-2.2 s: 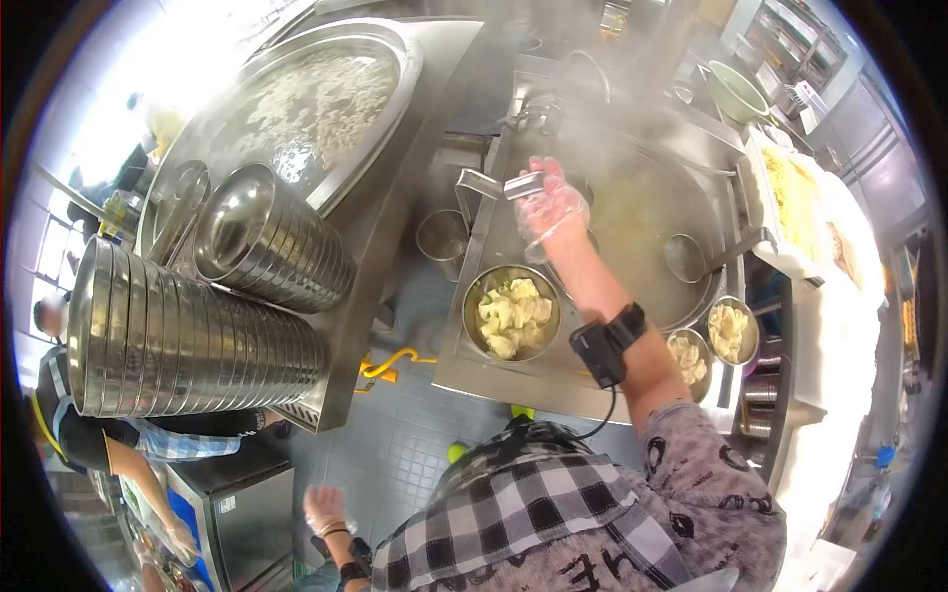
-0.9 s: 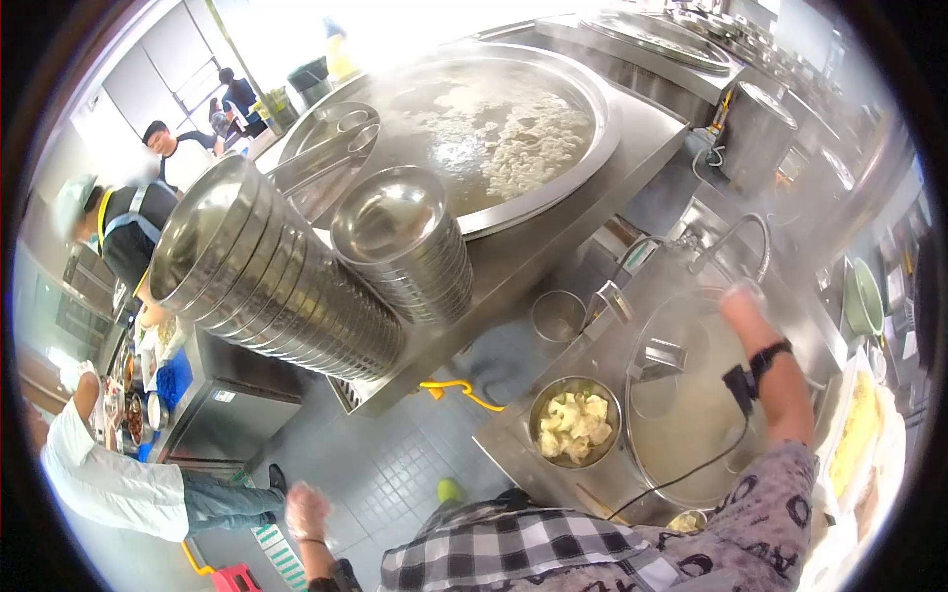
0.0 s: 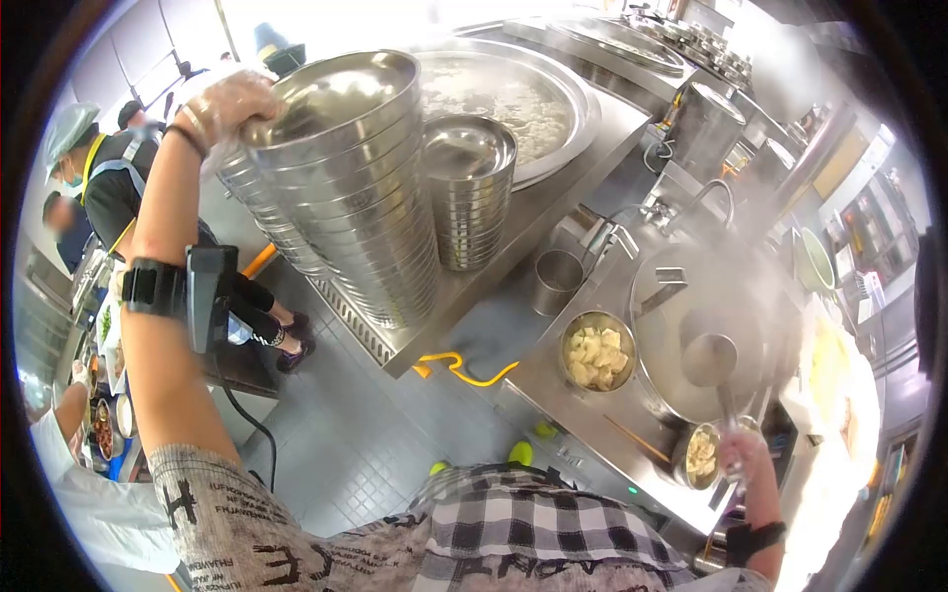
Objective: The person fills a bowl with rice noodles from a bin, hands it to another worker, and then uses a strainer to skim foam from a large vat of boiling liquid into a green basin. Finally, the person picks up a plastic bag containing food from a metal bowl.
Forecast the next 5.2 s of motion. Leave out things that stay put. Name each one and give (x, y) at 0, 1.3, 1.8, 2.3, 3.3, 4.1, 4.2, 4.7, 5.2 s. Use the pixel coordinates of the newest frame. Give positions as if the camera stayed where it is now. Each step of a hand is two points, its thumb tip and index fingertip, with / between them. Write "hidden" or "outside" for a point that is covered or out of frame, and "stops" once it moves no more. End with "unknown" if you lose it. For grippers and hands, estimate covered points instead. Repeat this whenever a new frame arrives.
perforated steel noodle basket: (709, 360) (685, 397) (687, 391) (738, 334) (737, 376) (686, 395) hidden hidden hidden
steel serving bowl: (329, 101) (478, 463) (565, 438) (659, 398) (654, 375) (615, 359) (579, 370) (440, 435) (413, 453)
portion of white rice noodles: hidden (683, 394) (686, 391) (678, 388) (658, 383) (614, 346) (582, 360) (446, 436) (420, 455)
left hand: (270, 107)/(269, 110) (442, 477)/(451, 452) (532, 439)/(533, 407) (647, 400)/(631, 371) (622, 389)/(623, 351) (538, 386)/(548, 374) (493, 407)/(512, 393) (405, 477)/(391, 417) (389, 492)/(376, 440)
right hand: (728, 430)/(723, 439) (644, 458)/(641, 450) (659, 461)/(650, 448) (657, 492)/(660, 475) (697, 451)/(687, 436) (704, 408)/(718, 388) (661, 410)/(702, 361) (564, 395)/(553, 398) (434, 444)/(399, 415)

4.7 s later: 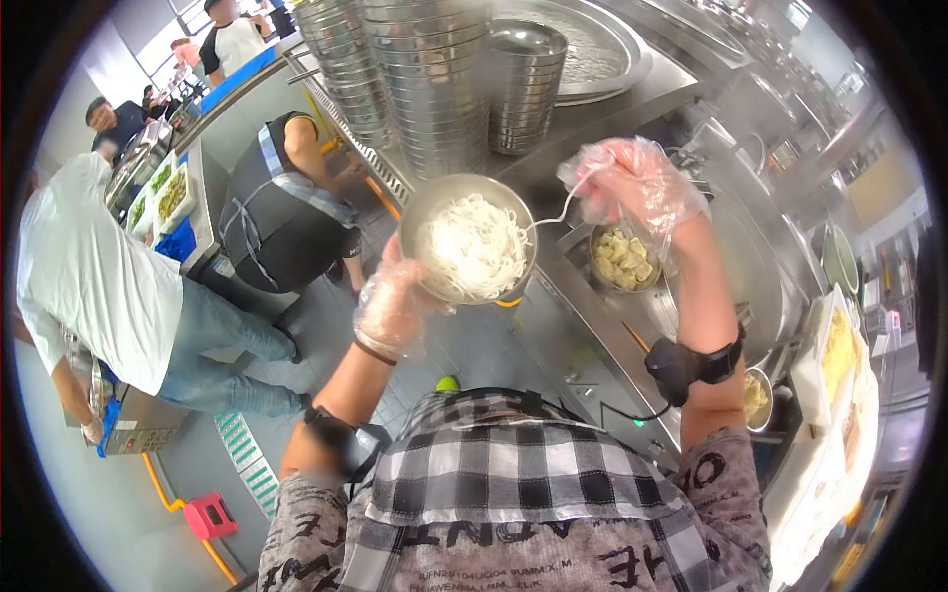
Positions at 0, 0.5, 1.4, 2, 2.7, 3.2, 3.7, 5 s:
steel serving bowl: (468, 238) (435, 268) (252, 269) (228, 259) (220, 271) (181, 255) (179, 250) hidden
portion of white rice noodles: (472, 244) (442, 273) (255, 271) (230, 261) (223, 272) (184, 255) (180, 251) hidden
left hand: (425, 268)/(423, 226) (401, 306)/(400, 263) (243, 300)/(246, 275) (215, 286)/(219, 269) (210, 298)/(215, 284) (186, 271)/(182, 271) (287, 335)/(285, 334) (490, 404)/(498, 406)
right hand: (591, 168)/(582, 181) (463, 229)/(436, 199) (288, 235)/(298, 211) (192, 198)/(192, 195) (216, 217)/(223, 211) (340, 259)/(353, 261) (457, 368)/(471, 374) (347, 567)/(348, 566)

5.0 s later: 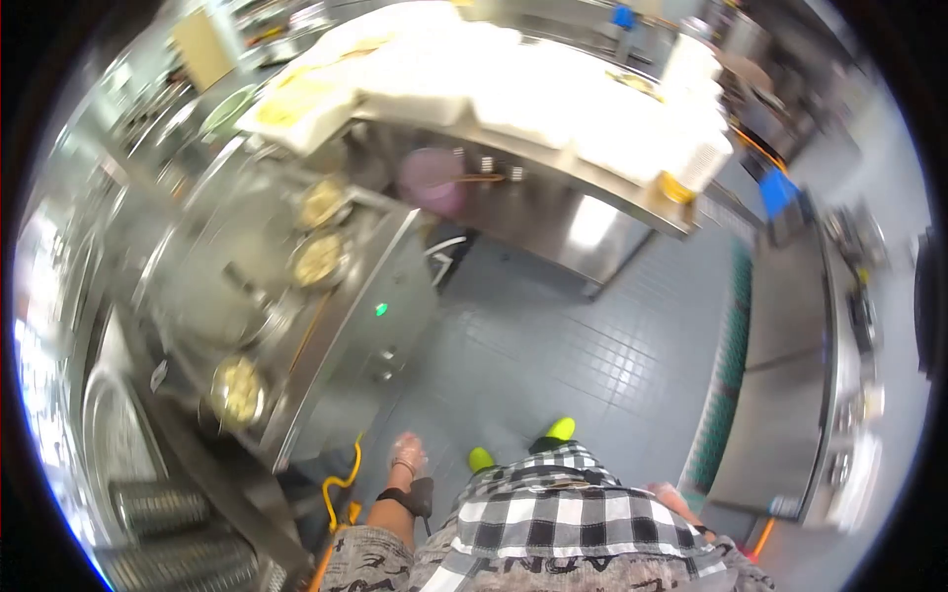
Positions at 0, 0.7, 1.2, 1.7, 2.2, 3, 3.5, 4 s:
left hand: (415, 455)/(416, 446) (632, 357)/(630, 359) (705, 264)/(702, 263) (731, 192)/(729, 196) (706, 112)/(704, 115) (650, 70)/(646, 71) (588, 38)/(585, 39) (545, 79)/(544, 81)
right hand: (643, 500)/(644, 497) (709, 455)/(709, 455) (748, 376)/(748, 375) (778, 313)/(777, 314) (754, 167)/(751, 167) (691, 99)/(691, 100) (614, 56)/(612, 59) (590, 49)/(591, 50)

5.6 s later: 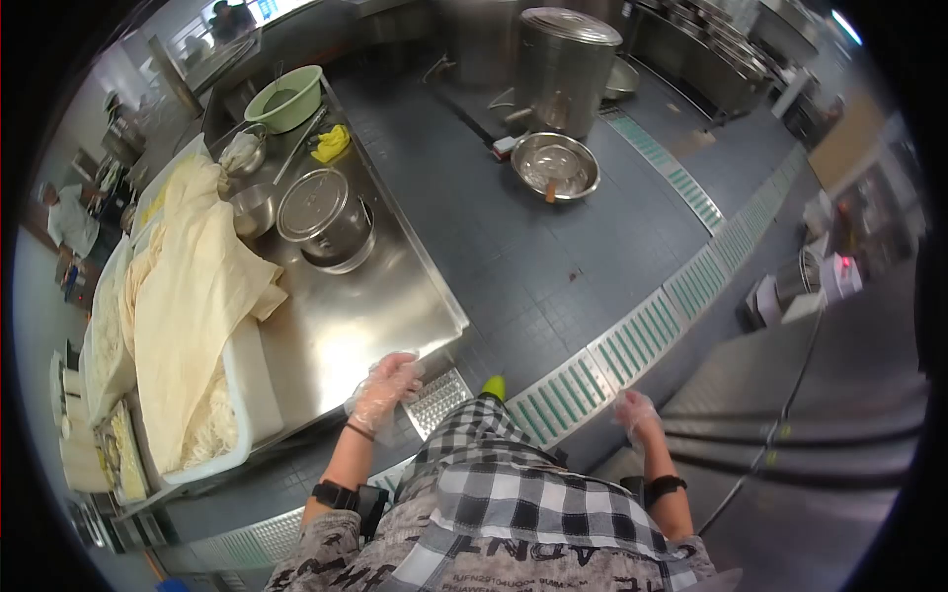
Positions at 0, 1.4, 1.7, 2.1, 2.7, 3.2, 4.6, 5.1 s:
green plastic basin: (284, 99) (285, 97) (292, 73) (292, 37) (290, 18) (258, 24) (238, 36) (245, 32)
wire-handled mesh skimmer: (277, 99) (282, 108) (276, 111) (270, 84) outside outside (220, 51) (203, 76)
left hand: (414, 368)/(416, 360) (301, 119)/(294, 122) (295, 98)/(292, 98) (284, 50)/(281, 53) (279, 34)/(275, 35) (257, 37)/(254, 35) (257, 31)/(255, 34) (266, 24)/(266, 26)
right hand: (620, 401)/(619, 394) (550, 110)/(552, 112) (529, 90)/(533, 92) (371, 3)/(367, 3) outside/(311, 1) outside/(283, 1) (239, 47)/(239, 48) (223, 68)/(223, 69)

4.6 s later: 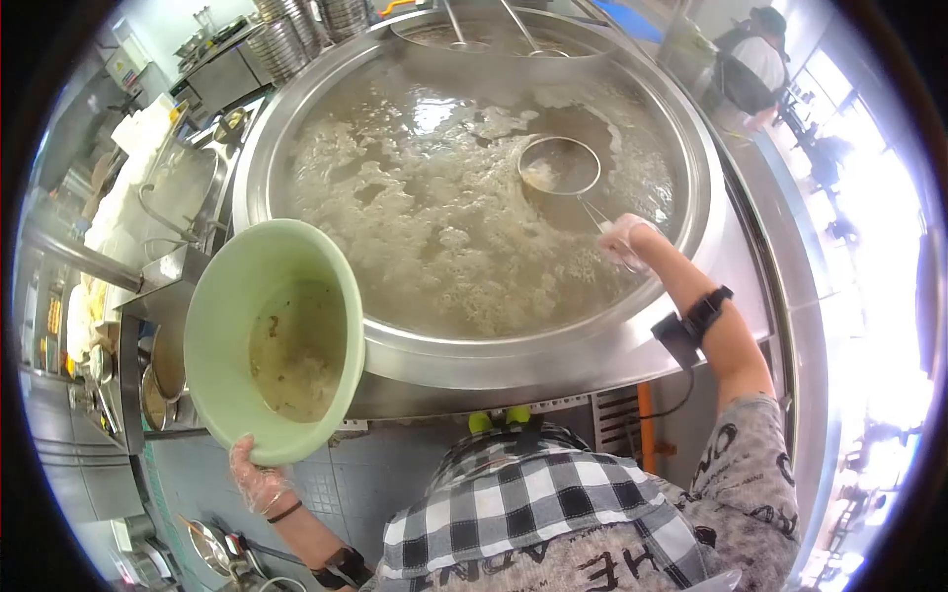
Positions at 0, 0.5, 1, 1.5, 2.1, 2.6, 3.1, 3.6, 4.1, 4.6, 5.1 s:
green plastic basin: (274, 340) (274, 390) (253, 411) (223, 342) (232, 321) (243, 312) (244, 333) (246, 329) (241, 339) (246, 333) (248, 332)
wire-handled mesh skimmer: (560, 166) (467, 129) (353, 204) (242, 167) (211, 306) (340, 66) (622, 97) (571, 87) (622, 107) (638, 176) (602, 108)
left hand: (249, 445)/(242, 432) (269, 495)/(257, 486) (266, 510)/(246, 510) (229, 421)/(208, 416) (220, 389)/(211, 381) (243, 409)/(227, 394) (251, 427)/(229, 419) (244, 427)/(241, 423) (240, 433)/(240, 431) (246, 430)/(245, 424) (247, 432)/(249, 426)
right hand: (615, 260)/(622, 257) (525, 201)/(530, 199) (438, 262)/(449, 255) (399, 233)/(405, 205) (330, 260)/(350, 268) (527, 224)/(507, 180) (664, 143)/(662, 132) (632, 144)/(629, 131) (685, 149)/(674, 138) (726, 269)/(721, 240) (640, 150)/(637, 149)

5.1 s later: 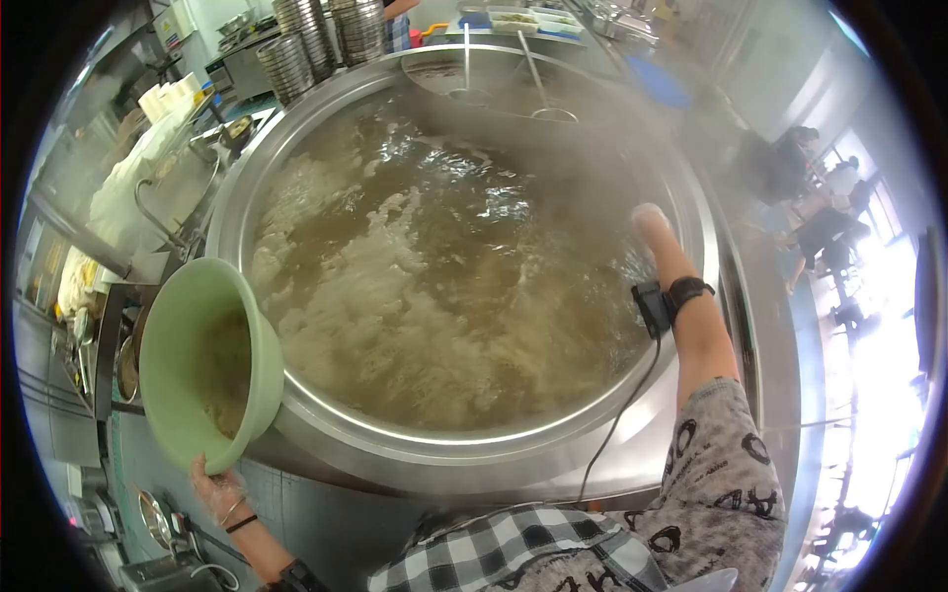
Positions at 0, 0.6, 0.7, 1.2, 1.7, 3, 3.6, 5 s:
green plastic basin: (210, 366) (220, 418) (214, 436) (187, 467) (186, 450) (204, 450) (205, 426) (197, 405)
wire-handled mesh skimmer: (610, 181) (440, 110) (413, 106) (359, 112) (273, 174) (279, 243) (357, 218) (298, 344)
left hand: (198, 457)/(201, 451) (221, 515)/(217, 505) (227, 534)/(219, 524) (198, 555)/(200, 540) (193, 536)/(199, 520) (221, 543)/(215, 540) (201, 521)/(202, 511) (204, 496)/(190, 488)
right hand: (642, 232)/(639, 230) (476, 203)/(470, 194) (455, 197)/(450, 193) (387, 155)/(388, 156) (327, 197)/(329, 187) (374, 238)/(364, 224) (481, 287)/(477, 257) (416, 457)/(409, 432)

